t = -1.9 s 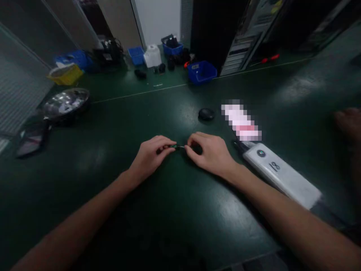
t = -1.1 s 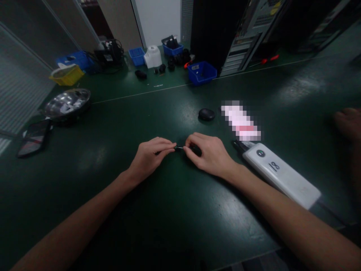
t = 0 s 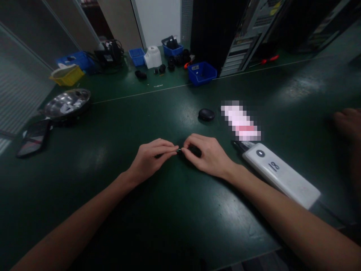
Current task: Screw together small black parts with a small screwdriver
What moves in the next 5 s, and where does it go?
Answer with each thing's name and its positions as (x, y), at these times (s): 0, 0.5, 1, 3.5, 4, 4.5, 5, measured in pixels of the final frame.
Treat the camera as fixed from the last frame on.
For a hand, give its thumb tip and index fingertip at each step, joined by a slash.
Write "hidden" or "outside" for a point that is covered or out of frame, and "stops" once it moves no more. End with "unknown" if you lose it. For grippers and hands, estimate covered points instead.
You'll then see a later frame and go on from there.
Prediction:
small black-handled screwdriver: (192, 150) (195, 146) (196, 145) (196, 144) (196, 144) (196, 144) (194, 147)
left hand: (175, 155)/(181, 149) (174, 154)/(184, 142) (174, 155)/(184, 143) unknown
right hand: (184, 151)/(185, 151) (188, 144)/(189, 146) (190, 143)/(193, 144) (190, 143)/(194, 144) (191, 143)/(194, 144) (191, 143)/(194, 144) (189, 144)/(191, 146)

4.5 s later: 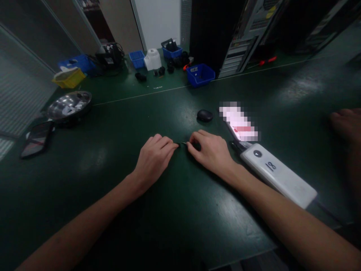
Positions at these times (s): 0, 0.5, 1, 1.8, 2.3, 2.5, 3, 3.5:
small black-handled screwdriver: (195, 145) (192, 147) (192, 149) (190, 151) (190, 152) (190, 150) (193, 146) (198, 141)
left hand: (174, 150)/(178, 147) (172, 148)/(178, 144) (171, 147)/(177, 144) (174, 151)/(180, 148) (176, 152)/(181, 149) (175, 151)/(181, 147) (175, 151)/(183, 140) (174, 150)/(182, 145)
right hand: (189, 144)/(192, 145) (187, 145)/(189, 146) (186, 147)/(188, 147) (183, 149)/(185, 150) (181, 150)/(183, 151) (182, 149)/(183, 149) (186, 144)/(187, 145) (193, 140)/(196, 141)

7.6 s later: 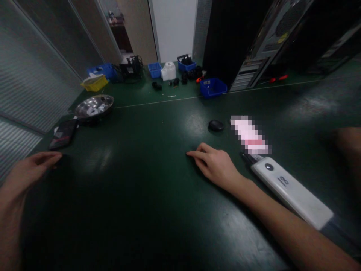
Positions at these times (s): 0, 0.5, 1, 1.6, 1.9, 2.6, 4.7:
small black-handled screwdriver: (200, 159) (200, 159) (200, 160) (206, 153) (203, 156) (202, 158) (206, 151)
small black plastic part: (62, 157) (62, 156) (87, 149) (186, 151) (184, 152) (187, 156) hidden
left hand: (59, 153)/(58, 157) (56, 153)/(58, 156) (81, 151)/(83, 150) (187, 156)/(191, 148) (185, 156)/(188, 152) (185, 159)/(192, 154) unknown
right hand: (197, 159)/(188, 154) (198, 159)/(188, 154) (197, 159)/(188, 154) (199, 150)/(199, 153) (197, 155)/(199, 157) (195, 157)/(195, 158) (202, 150)/(203, 153)

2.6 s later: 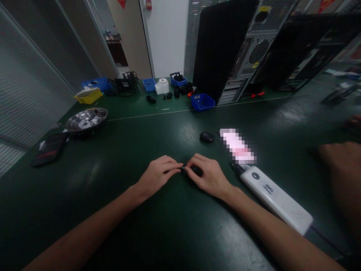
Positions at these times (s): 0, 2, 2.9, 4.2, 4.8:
small black-handled screwdriver: (195, 170) (199, 163) stops
small black plastic part: (180, 169) hidden hidden hidden (174, 165)
right hand: (188, 169)/(189, 170) (194, 162)/(196, 164) stops

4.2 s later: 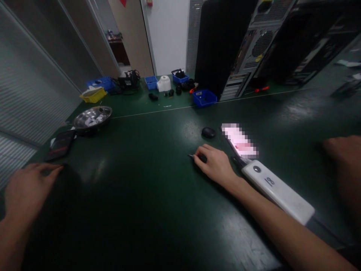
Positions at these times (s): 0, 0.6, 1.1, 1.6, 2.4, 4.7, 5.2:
small black-handled screwdriver: (200, 157) (200, 158) (197, 161) (197, 162) (196, 164) (200, 157) (201, 158)
small black plastic part: hidden (176, 159) (179, 158) (181, 161) (183, 163) hidden hidden
right hand: (196, 156)/(198, 159) (195, 156)/(197, 159) (192, 160)/(193, 161) (191, 161)/(192, 162) (189, 163)/(189, 164) (196, 156)/(197, 158) (196, 157)/(197, 158)

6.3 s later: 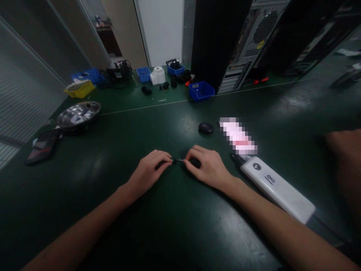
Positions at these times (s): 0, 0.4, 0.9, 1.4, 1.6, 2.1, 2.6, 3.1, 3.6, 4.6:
small black plastic part: (172, 162) (173, 162) (173, 163) (174, 166) (176, 164) (175, 162) (151, 153) (51, 157) (49, 159) (48, 161)
left hand: (170, 165)/(173, 163) (170, 166)/(175, 161) (170, 168)/(176, 163) (171, 170)/(178, 164) (171, 169)/(179, 159) (172, 168)/(181, 160) (146, 159)/(151, 150) (53, 163)/(50, 158) (49, 161)/(46, 155) (53, 161)/(46, 159)
right hand: (186, 161)/(188, 162) (185, 163)/(186, 163) (183, 165)/(185, 165) (181, 167)/(182, 167) (183, 163)/(184, 163) (188, 159)/(190, 161) stops

